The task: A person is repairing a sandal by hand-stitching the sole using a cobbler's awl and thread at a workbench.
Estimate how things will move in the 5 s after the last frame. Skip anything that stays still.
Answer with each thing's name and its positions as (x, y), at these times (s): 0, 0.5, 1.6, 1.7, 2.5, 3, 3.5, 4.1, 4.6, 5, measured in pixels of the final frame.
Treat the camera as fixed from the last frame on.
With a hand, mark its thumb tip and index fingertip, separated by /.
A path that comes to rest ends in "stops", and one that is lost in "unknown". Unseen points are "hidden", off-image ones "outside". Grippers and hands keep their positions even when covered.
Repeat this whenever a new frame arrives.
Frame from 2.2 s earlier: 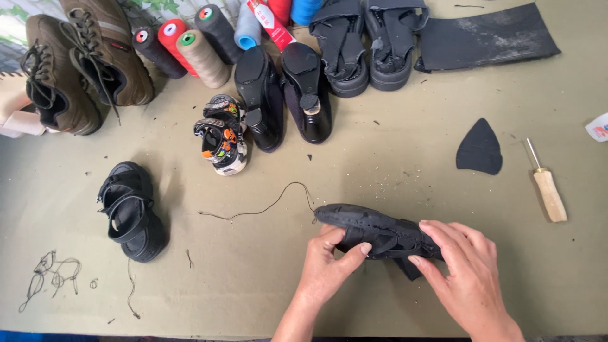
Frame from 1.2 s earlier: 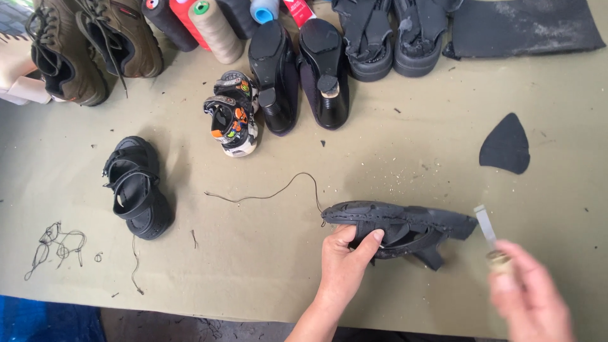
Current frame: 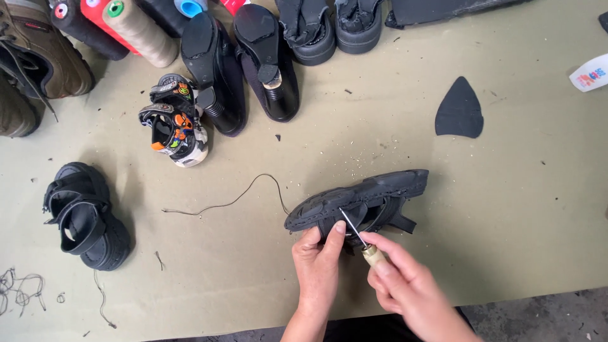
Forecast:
black strappy sandal with loose sole thread: (359, 205) (359, 205) (354, 202) (355, 201) (357, 221) (352, 208) (331, 176) (330, 183) stops
wooden-handled awl: (370, 251) (383, 253) (435, 232) (413, 237) (423, 248) (408, 262) (386, 245) (367, 240) (383, 228) (374, 197)
left hand: (342, 225)/(328, 253) (343, 224)/(327, 254) (331, 216)/(333, 233) (330, 214)/(325, 237) (363, 193)/(330, 186) (354, 174)/(352, 168) (319, 192)/(313, 200) (325, 206)/(317, 215) stops
right hand: (381, 266)/(365, 235) (391, 269)/(382, 235) (433, 252)/(425, 220) (422, 250)/(413, 218) (399, 264)/(423, 270) (371, 262)/(396, 273) (398, 263)/(396, 222) (383, 257)/(373, 221) (397, 236)/(373, 210) (438, 221)/(406, 227)

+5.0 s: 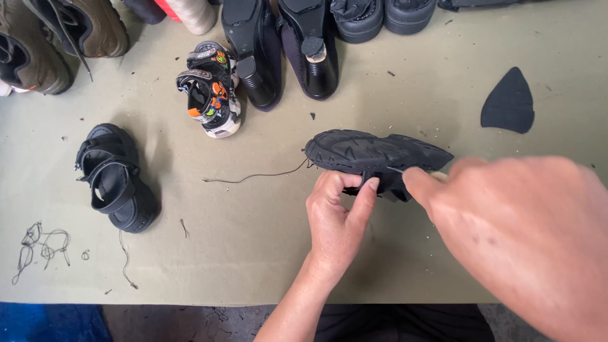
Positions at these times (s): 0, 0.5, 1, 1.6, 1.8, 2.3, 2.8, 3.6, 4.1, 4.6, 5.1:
black strappy sandal with loose sole thread: (378, 161) (375, 160) (372, 162) (376, 162) (381, 161) (372, 157) (400, 167) (400, 166) (415, 170) (421, 177) (422, 176)
wooden-handled awl: (435, 176) hidden hidden (424, 186) (435, 178) (438, 207) (403, 213) (392, 215) (405, 215) (409, 225) (415, 231)
left hand: (372, 181)/(364, 191) (372, 178)/(363, 190) (368, 177)/(361, 189) (364, 176)/(358, 186) (374, 178)/(366, 186) (348, 172)/(348, 176) (359, 188)/(359, 187) (367, 197)/(371, 204) (382, 209)/(390, 203) (364, 206)/(365, 171) (362, 204)/(375, 170)
right hand: (498, 208)/(460, 212) (466, 210)/(436, 206) (462, 210)/(425, 197) (431, 201)/(411, 173) (454, 209)/(432, 171) (449, 229)/(428, 193) (407, 231)/(396, 197) (393, 228)/(390, 199) (405, 230)/(402, 198) (410, 240)/(404, 208) (417, 246)/(407, 214)

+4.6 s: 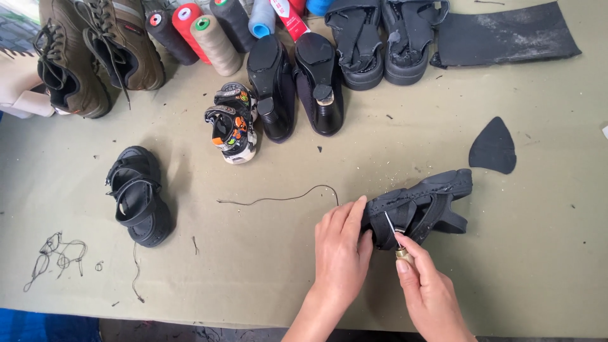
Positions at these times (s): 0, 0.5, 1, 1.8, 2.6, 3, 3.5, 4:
black strappy sandal with loose sole thread: (410, 207) (412, 207) (409, 204) (408, 205) (407, 199) (407, 195) (406, 192) (403, 188)
wooden-handled awl: (402, 253) (408, 259) (401, 254) (406, 264) (392, 241) (387, 237) stops
right hand: (403, 266)/(398, 236) (409, 273)/(401, 243) (402, 267)/(402, 241) (410, 273)/(399, 250) (391, 254)/(392, 229) (391, 250)/(389, 226) (392, 246)/(385, 222) (390, 241)/(377, 224)

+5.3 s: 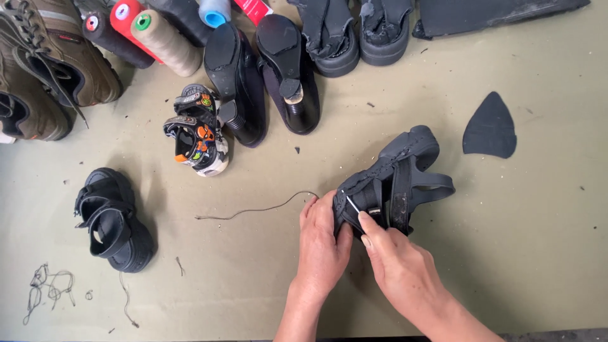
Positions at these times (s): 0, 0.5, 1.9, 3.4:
black strappy sandal with loose sole thread: (386, 184) (383, 184) (398, 219) (445, 242)
wooden-handled awl: (366, 220) (364, 213) (399, 264) (427, 302)
left hand: (339, 227)/(344, 194) (339, 226)/(344, 194) (346, 235)/(354, 203) (380, 270)/(394, 246)
right hand: (369, 244)/(366, 216) (374, 241)/(365, 212) (407, 267)/(390, 238) (425, 317)/(419, 282)

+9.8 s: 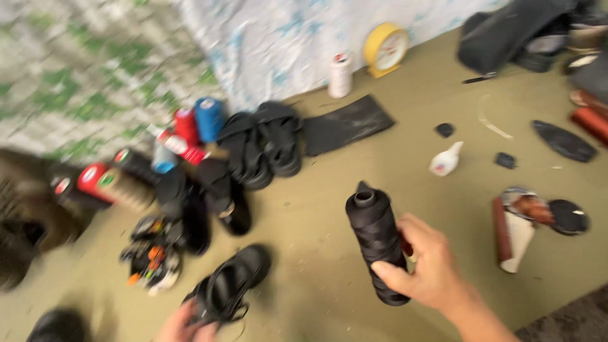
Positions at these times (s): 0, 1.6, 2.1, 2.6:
black strappy sandal with loose sole thread: (228, 284) (220, 297) stops
large spool of black thread: (378, 245) (205, 318) outside (280, 324)
left hand: (236, 329)/(223, 298) (156, 311)/(184, 288) outside/(141, 311) (242, 286)/(275, 278)

